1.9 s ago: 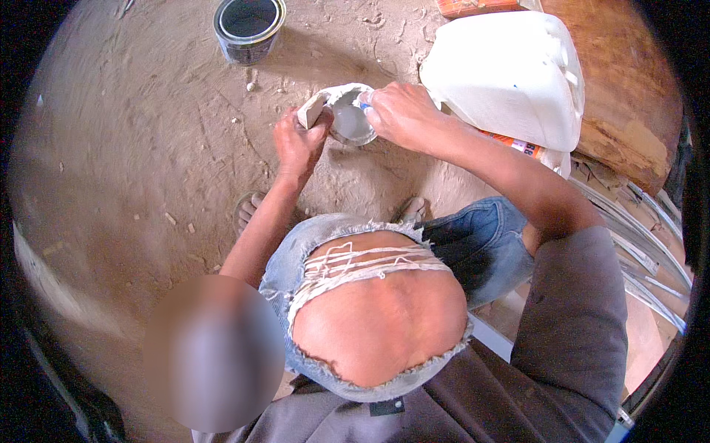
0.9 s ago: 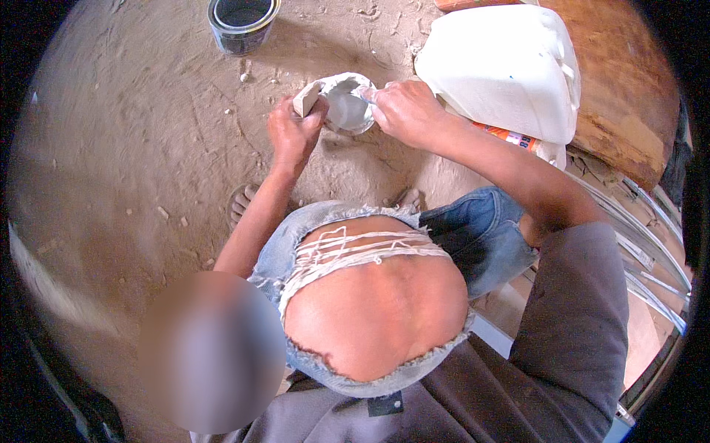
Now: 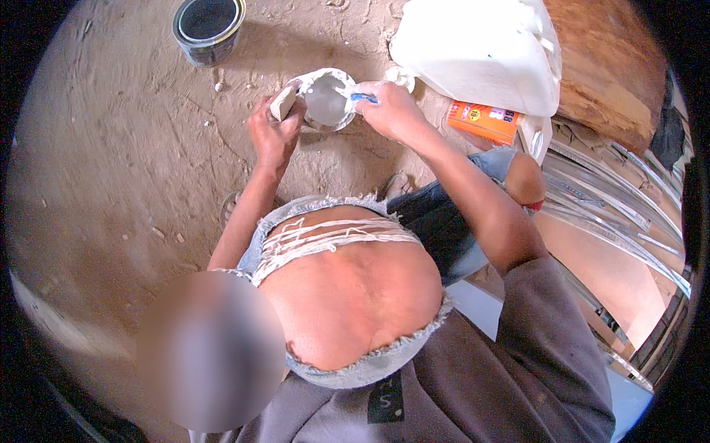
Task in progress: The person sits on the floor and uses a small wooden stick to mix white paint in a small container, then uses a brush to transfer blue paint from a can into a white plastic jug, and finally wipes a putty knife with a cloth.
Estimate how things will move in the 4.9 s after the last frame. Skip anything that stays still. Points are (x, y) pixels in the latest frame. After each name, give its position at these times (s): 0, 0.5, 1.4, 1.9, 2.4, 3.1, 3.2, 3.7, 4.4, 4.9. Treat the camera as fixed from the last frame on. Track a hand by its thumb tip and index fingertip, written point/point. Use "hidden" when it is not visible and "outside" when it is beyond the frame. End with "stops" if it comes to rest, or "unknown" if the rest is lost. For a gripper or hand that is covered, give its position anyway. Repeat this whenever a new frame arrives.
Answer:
blue-handled putty knife: (357, 96) (346, 120) (356, 102) (354, 118) (383, 119) (348, 111) (343, 104) (356, 110) (387, 108) (397, 120)
flat wooden stirring stick: (284, 102) (283, 96) (283, 97) (282, 98) (276, 99) (283, 97) (284, 97) (283, 98) (282, 125) (349, 118)
left hand: (301, 103)/(292, 88) (295, 96)/(285, 89) (302, 95)/(289, 89) (299, 96)/(287, 90) (293, 97)/(286, 89) (296, 97)/(287, 89) (297, 98)/(288, 89) (298, 97)/(289, 88) (260, 105)/(255, 86) (342, 101)/(332, 93)
right hand: (359, 101)/(355, 90) (343, 126)/(339, 112) (356, 109)/(356, 106) (356, 107)/(347, 118) (404, 121)/(387, 117) (346, 116)/(345, 111) (343, 107)/(340, 101) (352, 112)/(350, 108) (403, 103)/(397, 111) (412, 121)/(401, 129)

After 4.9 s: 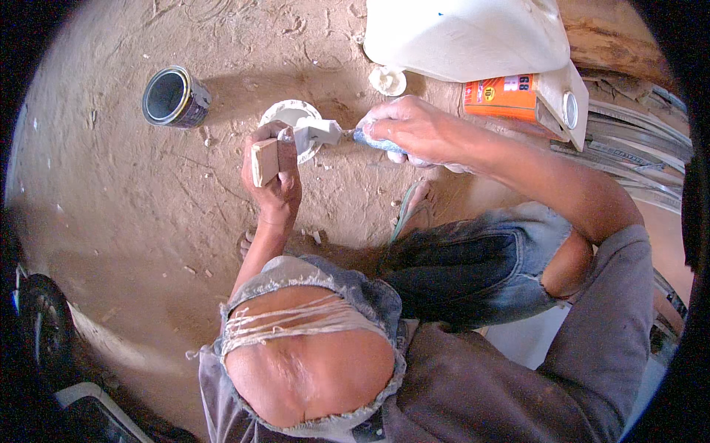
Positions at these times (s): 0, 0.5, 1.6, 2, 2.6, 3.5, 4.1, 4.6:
blue-handled putty knife: (353, 134) (347, 143) (343, 129) (372, 114) (388, 140) (186, 74) (238, 40) (235, 30)
flat wooden stirring stick: (274, 157) (254, 169) (265, 168) (267, 162) (266, 151) stops
open dark metal paint can: (175, 97) (175, 97) (175, 97) (175, 97) (175, 97) (167, 109) (223, 21) (219, 12)
large white plastic jerrycan: (466, 33) (466, 33) (466, 33) (466, 33) (466, 33) (466, 33) (462, 5) (460, 10)
left hand: (285, 136)/(278, 130) (257, 154)/(253, 144) (274, 144)/(268, 136) (283, 145)/(271, 138) (271, 154)/(241, 140) (194, 124)/(160, 115) (252, 50)/(207, 23) (245, 42)/(202, 9)
right hand: (365, 130)/(365, 141) (379, 150)/(375, 144) (387, 133)/(374, 125) (423, 126)/(405, 107) (434, 156)/(422, 137) (206, 69)/(210, 64) outside outside

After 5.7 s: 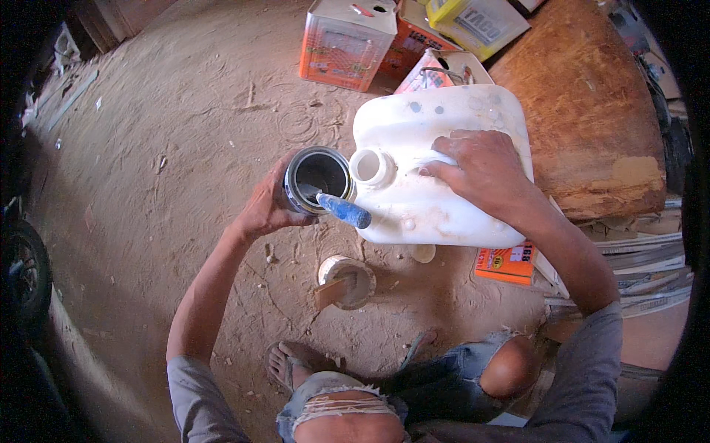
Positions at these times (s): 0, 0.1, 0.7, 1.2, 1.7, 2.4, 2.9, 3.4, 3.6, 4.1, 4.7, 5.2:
blue-handled putty knife: (333, 205) (329, 209) (333, 210) (331, 206) (335, 206) (357, 204) (369, 204) (364, 200) (359, 200) (369, 198) (309, 188) (293, 204)
open dark metal paint can: (318, 181) (314, 186) (305, 197) (304, 193) (307, 192) (333, 188) (350, 191) (350, 195) (350, 197) (373, 203) stops
large white plastic jerrycan: (442, 168) (435, 168) (422, 167) (422, 166) (425, 165) (453, 175) (501, 186) (497, 200) (497, 203) (493, 201) (493, 198) (478, 192)
left hand: (318, 221)/(308, 154) (312, 227)/(300, 158) (308, 234)/(296, 171) (309, 231)/(292, 167) (312, 231)/(294, 167) (336, 232)/(320, 164) (348, 228)/(331, 170) (351, 222)/(333, 179) (348, 226)/(326, 179) (367, 209)/(370, 181) (298, 185)/(294, 179) (300, 209)/(288, 197)
right hand: (430, 170)/(444, 156) (418, 171)/(431, 156) (400, 174)/(415, 161) (401, 173)/(417, 160) (406, 171)/(423, 158) (447, 182)/(460, 166) (519, 184)/(526, 173) (538, 197)/(544, 192) (542, 194)/(549, 188) (544, 195)/(552, 186) (543, 197)/(549, 187) (535, 195)/(538, 189)

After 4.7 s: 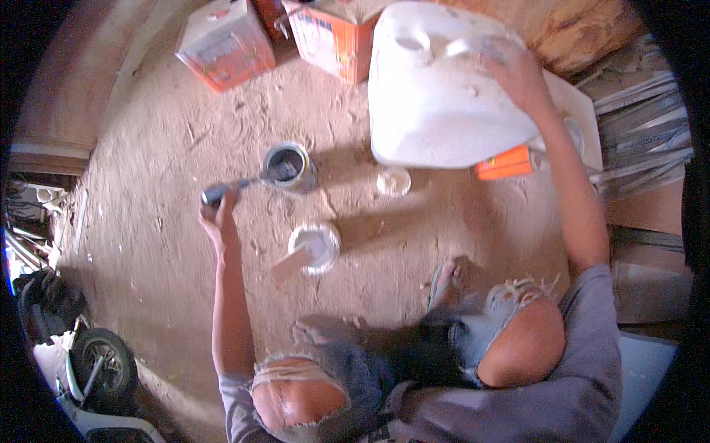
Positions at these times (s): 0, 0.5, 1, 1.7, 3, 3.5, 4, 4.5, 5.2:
blue-handled putty knife: (238, 184) (245, 200) (265, 184) (254, 193) (264, 188) (266, 183) (264, 188) stops
large white plastic jerrycan: (449, 89) (431, 86) (447, 86) (442, 85) (449, 88) stops
white plastic screw cap: (393, 182) (393, 182) (393, 182) (393, 182) (401, 189) outside (413, 20) (411, 31) (403, 22)
left hand: (227, 188)/(224, 184) (250, 201)/(240, 197) (265, 193)/(257, 186) (253, 198)/(245, 194) (250, 208)/(244, 209) (255, 203)/(250, 204) stops
right hand: (481, 56)/(490, 42) (468, 59)/(472, 51) (470, 61)/(477, 53) (467, 59)/(473, 51) (410, 188)/(417, 185) (470, 12)/(478, 2) (427, 31)/(420, 5) (416, 53)/(398, 21) (401, 30)/(407, 11)

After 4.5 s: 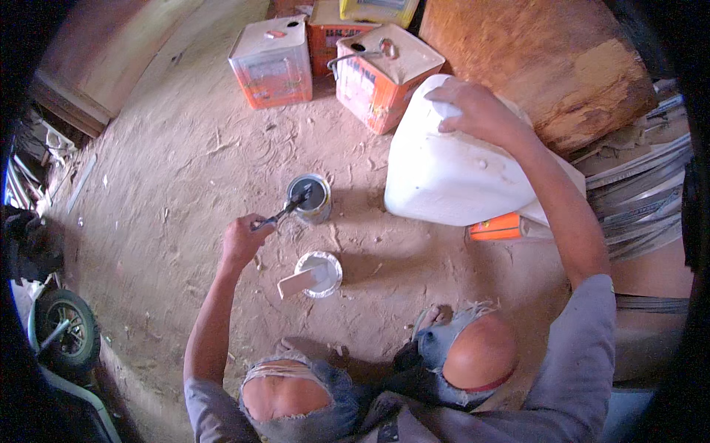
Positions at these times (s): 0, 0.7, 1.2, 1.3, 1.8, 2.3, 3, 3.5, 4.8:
blue-handled putty knife: (282, 214) (279, 214) (284, 209) (281, 213) (277, 207) (278, 209) (289, 210) (291, 188) (341, 236)
white plastic screw cap: (444, 107) (439, 97) (447, 102) (429, 94) hidden hidden hidden (437, 118) (437, 118)
left hand: (271, 224)/(265, 222) (272, 226)/(267, 226) (273, 225)/(267, 225) (268, 226)/(263, 226) (265, 221)/(260, 221) (267, 222)/(262, 220) (277, 222)/(277, 229) (278, 204)/(284, 212) outside/(278, 438)
right hand: (442, 124)/(433, 94) (435, 104)/(441, 85) (441, 119)/(439, 97) (432, 114)/(435, 90) (428, 135)/(425, 105) (416, 122)/(432, 102) (422, 123)/(444, 115) (413, 272)/(404, 251) (563, 349)/(561, 327)

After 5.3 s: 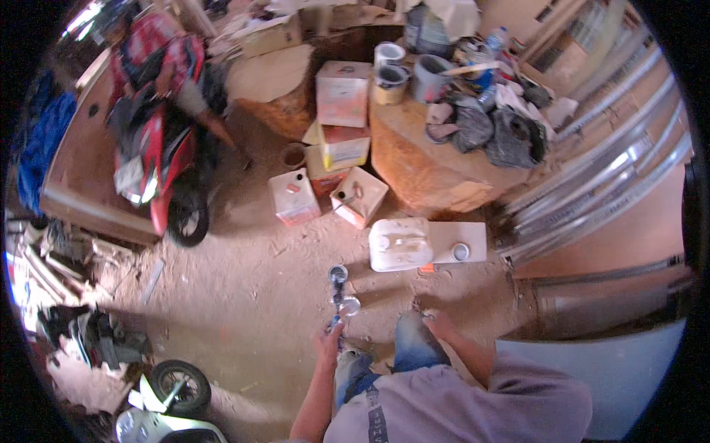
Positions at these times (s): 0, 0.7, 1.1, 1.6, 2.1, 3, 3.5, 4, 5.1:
blue-handled putty knife: (337, 307) (374, 276) (383, 257) (387, 257) (387, 254) (390, 255) (384, 244) (346, 301) (334, 330)
dirty grey rag: hidden (546, 85) (546, 85) (546, 85) (546, 85) (533, 78) (440, 172) (341, 237) (357, 261)
left hand: (341, 325)/(339, 324) (377, 281)/(379, 286) (386, 266)/(388, 271) (390, 265)/(393, 271) (394, 261)/(394, 268) (395, 266)/(397, 271) (400, 262)/(391, 265) (366, 326)/(354, 322) (343, 352)/(358, 339)
right hand: (423, 320)/(428, 317) (517, 120)/(514, 121) (528, 92)/(532, 88) (542, 82)/(543, 82) (461, 85)/(463, 80) (526, 89)/(526, 87) (436, 193)/(423, 181) (333, 229)/(326, 224) (349, 232)/(336, 229)

